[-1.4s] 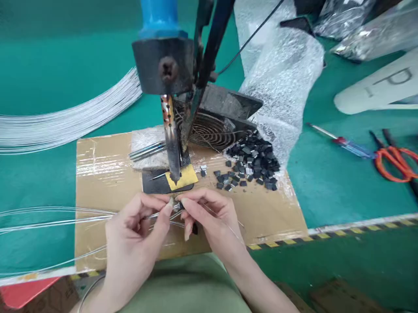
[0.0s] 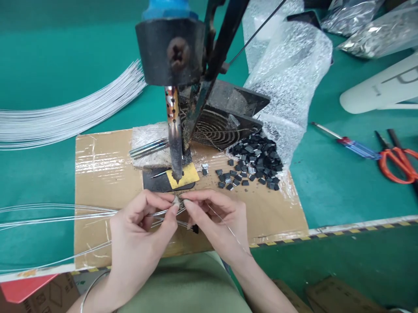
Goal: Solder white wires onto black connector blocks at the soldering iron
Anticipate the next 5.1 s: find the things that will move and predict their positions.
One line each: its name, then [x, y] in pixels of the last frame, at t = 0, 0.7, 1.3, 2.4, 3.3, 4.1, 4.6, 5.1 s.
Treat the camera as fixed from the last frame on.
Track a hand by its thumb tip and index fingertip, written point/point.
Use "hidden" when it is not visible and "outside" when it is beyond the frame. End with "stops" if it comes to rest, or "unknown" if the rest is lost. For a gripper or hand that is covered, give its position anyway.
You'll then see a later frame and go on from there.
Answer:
white wires with black connector blocks: [101, 216] [99, 210] [97, 205] [89, 202] stops
left hand: [176, 205]/[171, 212] [176, 197]/[169, 203] [173, 190]/[167, 197] [173, 185]/[166, 191] stops
right hand: [187, 203]/[182, 200] [210, 201]/[211, 217] [191, 203]/[197, 210] [190, 197]/[196, 206] [190, 197]/[195, 206] [189, 198]/[196, 209] [190, 197]/[195, 206] [189, 198]/[194, 205]

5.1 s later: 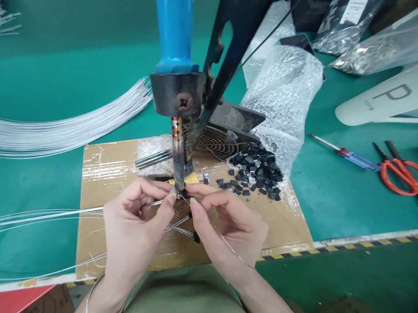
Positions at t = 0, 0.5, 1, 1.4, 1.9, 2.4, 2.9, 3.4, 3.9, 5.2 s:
white wires with black connector blocks: [98, 209] [97, 209] [99, 209] [98, 210] [99, 210] [102, 212] stops
thin silver solder wire: [222, 237] [222, 238] [222, 239] [221, 238] [221, 235] [222, 233] [231, 235] [222, 218] stops
left hand: [175, 195]/[170, 201] [175, 195]/[170, 201] [174, 197]/[167, 202] [176, 197]/[169, 202] [175, 196]/[170, 201] [176, 200]/[174, 201] [178, 206]/[175, 208] [176, 207]/[176, 208] [176, 210]/[177, 213] [175, 209]/[176, 212]
right hand: [192, 207]/[196, 215] [191, 208]/[196, 216] [191, 207]/[196, 217] [191, 208]/[196, 217] [190, 207]/[195, 215] [193, 205]/[197, 213] [201, 205]/[196, 198] [185, 207]/[184, 203] stops

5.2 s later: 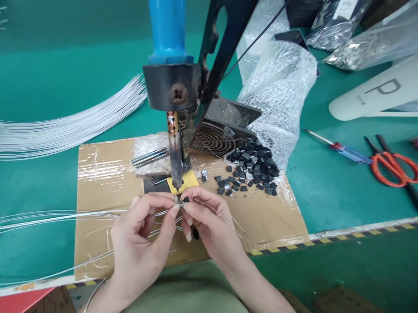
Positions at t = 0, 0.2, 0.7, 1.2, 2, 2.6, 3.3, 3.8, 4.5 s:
thin silver solder wire: [220, 215] [220, 215] [231, 222] [225, 237] [223, 233] [228, 230] [226, 237] [223, 244] [225, 243]
right hand: [184, 204]/[182, 203] [185, 203]/[182, 204] [216, 198]/[210, 203] [198, 212]/[204, 221] [196, 207]/[201, 216] [195, 211]/[185, 207] [193, 212]/[179, 206] [191, 215]/[178, 208] [199, 213]/[186, 200]

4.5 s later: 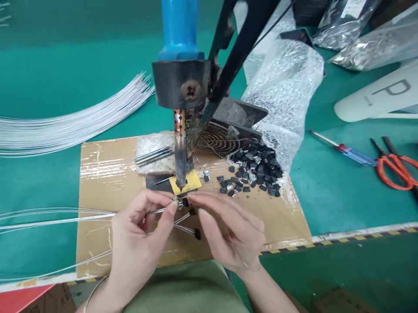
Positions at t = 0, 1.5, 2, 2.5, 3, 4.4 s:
thin silver solder wire: [229, 243] [226, 229] [224, 229] [224, 229] [223, 232] [222, 233]
left hand: [175, 203]/[174, 208] [170, 198]/[171, 202] [171, 197]/[172, 200] [173, 194]/[171, 198] stops
right hand: [202, 213]/[189, 200] [199, 203]/[205, 215] [198, 203]/[204, 214] [198, 203]/[203, 214] [198, 206]/[205, 218] [195, 210]/[201, 217]

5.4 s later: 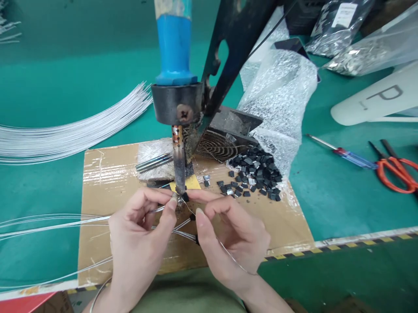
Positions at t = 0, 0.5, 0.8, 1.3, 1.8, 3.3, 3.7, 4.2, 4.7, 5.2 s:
thin silver solder wire: [221, 243] [220, 241] [220, 241] [221, 243] [233, 232] [227, 227] [226, 227] [229, 234] [228, 237] [235, 239]
left hand: [175, 200]/[173, 205] [176, 200]/[174, 206] [176, 200]/[173, 206] [176, 201]/[173, 206] [176, 205]/[175, 211] [181, 208]/[180, 214] [181, 207]/[177, 214] [179, 208]/[177, 213] [178, 206]/[177, 212] [176, 204]/[175, 210]
right hand: [196, 216]/[201, 225] [194, 217]/[200, 225] [194, 217]/[200, 225] [196, 215]/[201, 225] [210, 198]/[200, 191] [192, 206]/[188, 207] [188, 209]/[183, 211] [195, 209]/[190, 206] [199, 211]/[191, 196] [214, 205]/[212, 221]

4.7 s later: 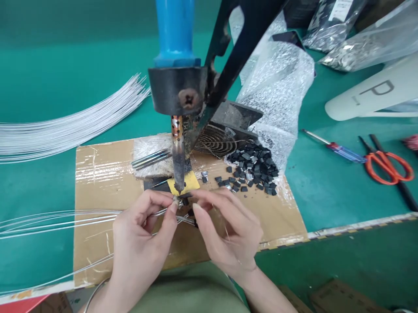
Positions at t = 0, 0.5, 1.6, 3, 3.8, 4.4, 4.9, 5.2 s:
white wires with black connector blocks: [101, 219] [101, 218] [97, 215] [92, 218] [98, 230] [100, 249] [99, 256] [98, 255]
thin silver solder wire: [227, 233] [234, 234] [224, 234] [221, 232] [221, 239] [229, 252] stops
left hand: [176, 204]/[175, 210] [174, 201]/[173, 207] [174, 197]/[171, 203] [174, 198]/[173, 203] [177, 212]/[172, 213] [180, 225]/[176, 227] [178, 234]/[176, 234] [177, 233]/[176, 234]
right hand: [198, 208]/[190, 193] [212, 201]/[211, 217] [196, 208]/[204, 219] [194, 209]/[201, 218] [191, 204]/[191, 219] [194, 220]/[197, 237] [194, 222]/[196, 240] [190, 225]/[196, 243]

